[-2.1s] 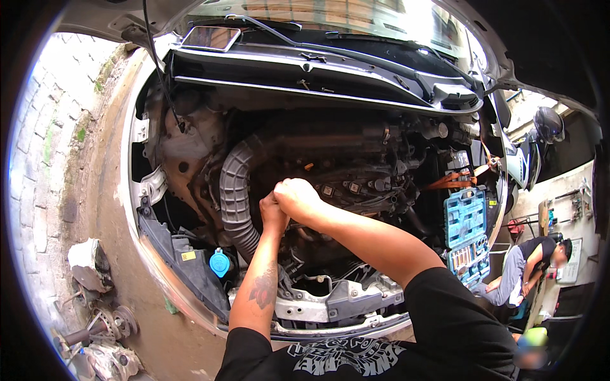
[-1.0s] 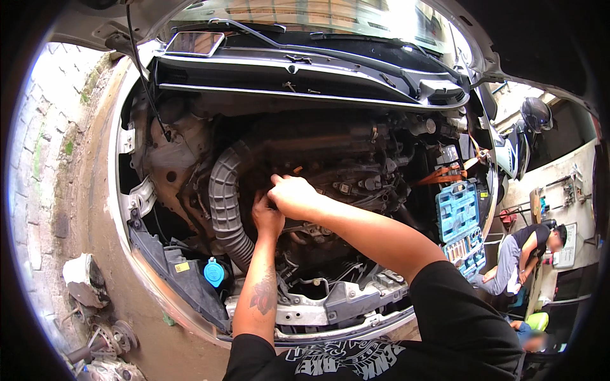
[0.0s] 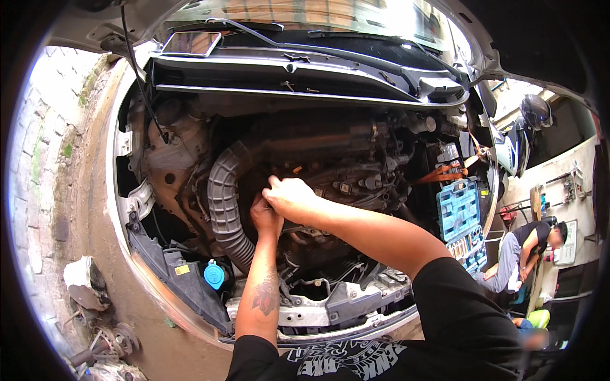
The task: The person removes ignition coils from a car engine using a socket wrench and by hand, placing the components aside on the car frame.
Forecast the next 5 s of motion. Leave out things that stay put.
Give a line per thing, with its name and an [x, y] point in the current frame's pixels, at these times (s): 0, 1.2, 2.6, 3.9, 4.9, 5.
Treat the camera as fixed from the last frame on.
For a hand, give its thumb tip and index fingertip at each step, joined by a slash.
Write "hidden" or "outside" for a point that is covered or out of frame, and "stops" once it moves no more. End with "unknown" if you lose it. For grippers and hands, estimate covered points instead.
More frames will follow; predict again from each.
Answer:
left hand: [280, 197]/[277, 198] [280, 195]/[276, 194] [261, 146]/[254, 144] [318, 297]/[314, 293] [320, 293]/[315, 295] [321, 293]/[315, 295]
right hand: [274, 207]/[275, 196] [276, 200]/[281, 190] [437, 278]/[440, 272] [452, 272]/[460, 264] [364, 187]/[369, 179] [364, 190]/[370, 184]

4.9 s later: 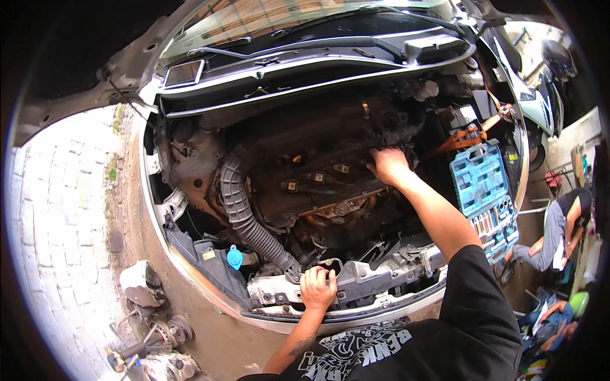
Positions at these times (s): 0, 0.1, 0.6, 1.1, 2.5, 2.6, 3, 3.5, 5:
black ignition coil: [292, 186] [292, 186] [292, 186] [293, 185] [326, 150] [365, 129] [373, 144] [318, 241] [342, 236]
black ignition coil: [318, 177] [318, 177] [318, 177] [318, 177] [318, 177] [318, 177] [318, 177] [318, 177] [360, 232]
left hand: [332, 272]/[327, 274] [334, 272]/[328, 275] [333, 272]/[327, 274] [333, 273]/[328, 276] [336, 274]/[331, 277] [335, 273]/[329, 275] [334, 268]/[328, 268] [323, 231]/[331, 231] [350, 221]/[364, 226]
right hand: [370, 165]/[376, 156] [371, 169]/[377, 161] [293, 194]/[299, 188] [291, 195]/[299, 181] [353, 149]/[357, 139] [390, 138]/[384, 138] [391, 158]/[388, 158] [327, 188]/[331, 172] [376, 242]/[364, 224]

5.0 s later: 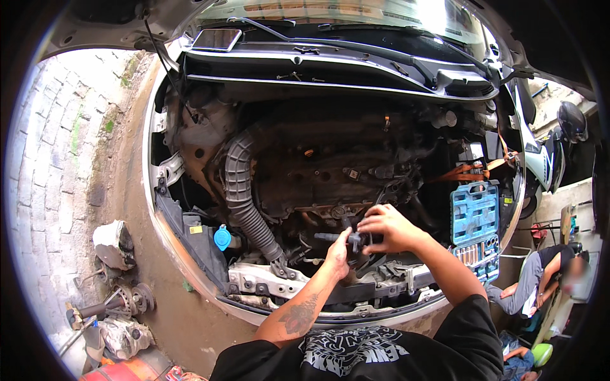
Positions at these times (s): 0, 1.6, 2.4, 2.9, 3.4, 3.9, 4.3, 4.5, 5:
black ignition coil: [335, 238] [333, 222] [330, 226] [329, 225] [322, 212] [381, 147] [441, 209] [443, 207] [442, 135]
black ignition coil: [355, 238] [356, 240] [356, 238] [356, 239] [349, 228] [394, 152] [438, 181] [440, 182] hidden
black ignition coil: [352, 173] [370, 220] [368, 221] [367, 220] [360, 211] [397, 186] [398, 182] [399, 185] hidden
black ignition coil: [382, 171] [382, 171] [378, 172] [384, 169] [404, 159] [441, 164] [432, 168] [432, 167] [439, 163]
left hand: [346, 225]/[358, 233] [355, 219]/[361, 217] [353, 220]/[358, 224] [351, 219]/[358, 228] [348, 208]/[351, 212] [394, 163]/[382, 163] [430, 210]/[422, 202] [433, 209]/[428, 199] [433, 149]/[423, 143]
right hand: [369, 251]/[362, 231] [391, 227]/[384, 211] [376, 182]/[383, 169] [375, 179]/[384, 168] [396, 176]/[404, 164] [436, 166]/[439, 164] [423, 175]/[427, 166] [428, 174]/[429, 166] [431, 163]/[431, 160]

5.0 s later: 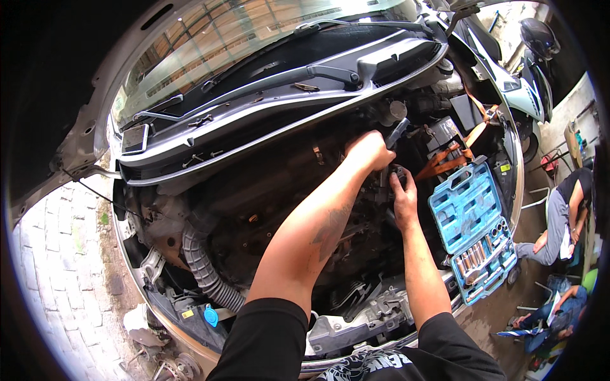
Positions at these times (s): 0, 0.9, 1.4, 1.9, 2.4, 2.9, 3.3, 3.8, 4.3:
black ignition coil: [398, 174] [375, 171] [381, 165] hidden hidden hidden hidden hidden hidden
large chrome ratchet wrench: hidden hidden hidden [482, 272] [482, 272] [482, 272] [471, 259] [416, 352] outside
left hand: [389, 157]/[376, 152] [373, 146]/[365, 137] [363, 185]/[356, 167] [272, 337]/[281, 342] [386, 351]/[416, 313] [398, 358]/[398, 350] [368, 365]/[366, 359] [353, 361]/[389, 347] outside
right hand: [392, 175]/[393, 167] [368, 175]/[381, 154] [373, 171]/[393, 153] [339, 311]/[344, 307] outside/[390, 369] [489, 269]/[488, 257] [483, 250]/[477, 248] [435, 361]/[431, 350] [488, 283]/[489, 271]

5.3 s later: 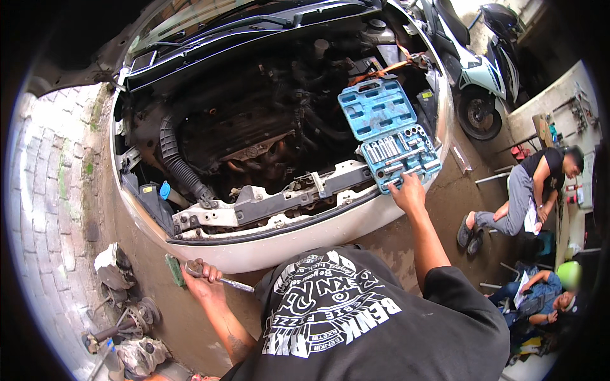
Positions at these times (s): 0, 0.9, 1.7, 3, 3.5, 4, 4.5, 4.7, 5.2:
large chrome ratchet wrench: [217, 277] [219, 266] [251, 207] [258, 268] [256, 275] [256, 273] [202, 248] [168, 235] [190, 267]
chrome extension bar: [398, 159] [398, 159] [300, 163] [312, 258] [307, 268] [298, 265] [239, 246] [204, 217] [218, 113]
chrome spark plug socket: hidden hidden [320, 198] [334, 242] [336, 251] [312, 257] [255, 243] [227, 211] [210, 126]
left hand: [179, 264]/[198, 263] [201, 240]/[204, 251] [262, 201]/[264, 189] [289, 280]/[302, 258] [282, 294]/[297, 267] [279, 287]/[286, 265] [220, 249]/[220, 249] [181, 228]/[185, 226] [196, 258]/[200, 265]
right hand: [389, 187]/[402, 176] [419, 157]/[415, 149] [310, 193]/[313, 192] [322, 235]/[334, 242] [322, 260]/[326, 263] [305, 270]/[304, 259] [253, 253]/[251, 244] [222, 217]/[219, 209] [210, 121]/[214, 119]

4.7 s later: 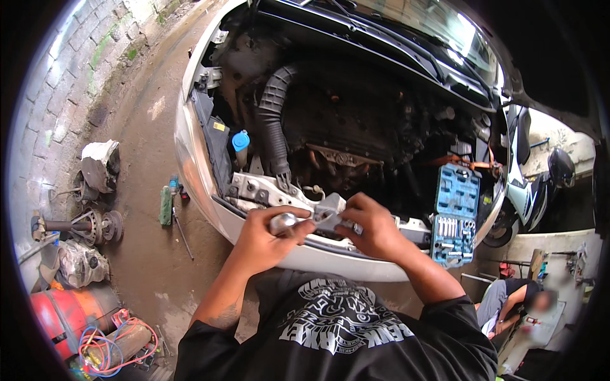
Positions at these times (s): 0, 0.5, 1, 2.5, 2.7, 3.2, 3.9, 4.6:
large chrome ratchet wrench: [282, 224] [231, 242] [246, 237] [243, 236] [237, 237] [235, 236] [323, 136] [321, 129]
chrome extension bar: [326, 220] [346, 106] [337, 95] hidden [323, 110] [323, 110] [323, 110] hidden
chrome spark plug socket: [353, 228] [330, 113] [326, 110] hidden hidden hidden hidden hidden
left hand: [311, 227]/[307, 222] [245, 236]/[244, 244] [258, 221]/[259, 225] [255, 224]/[257, 227] [245, 221]/[247, 225] [242, 216]/[244, 221] [316, 116]/[320, 124] [325, 109]/[325, 112]
right hand: [342, 230]/[344, 220] [335, 108]/[337, 108] [327, 104]/[328, 103] [320, 120]/[332, 117] [345, 161]/[353, 153] [457, 258]/[460, 257] [323, 149]/[319, 155] [318, 136]/[312, 145]

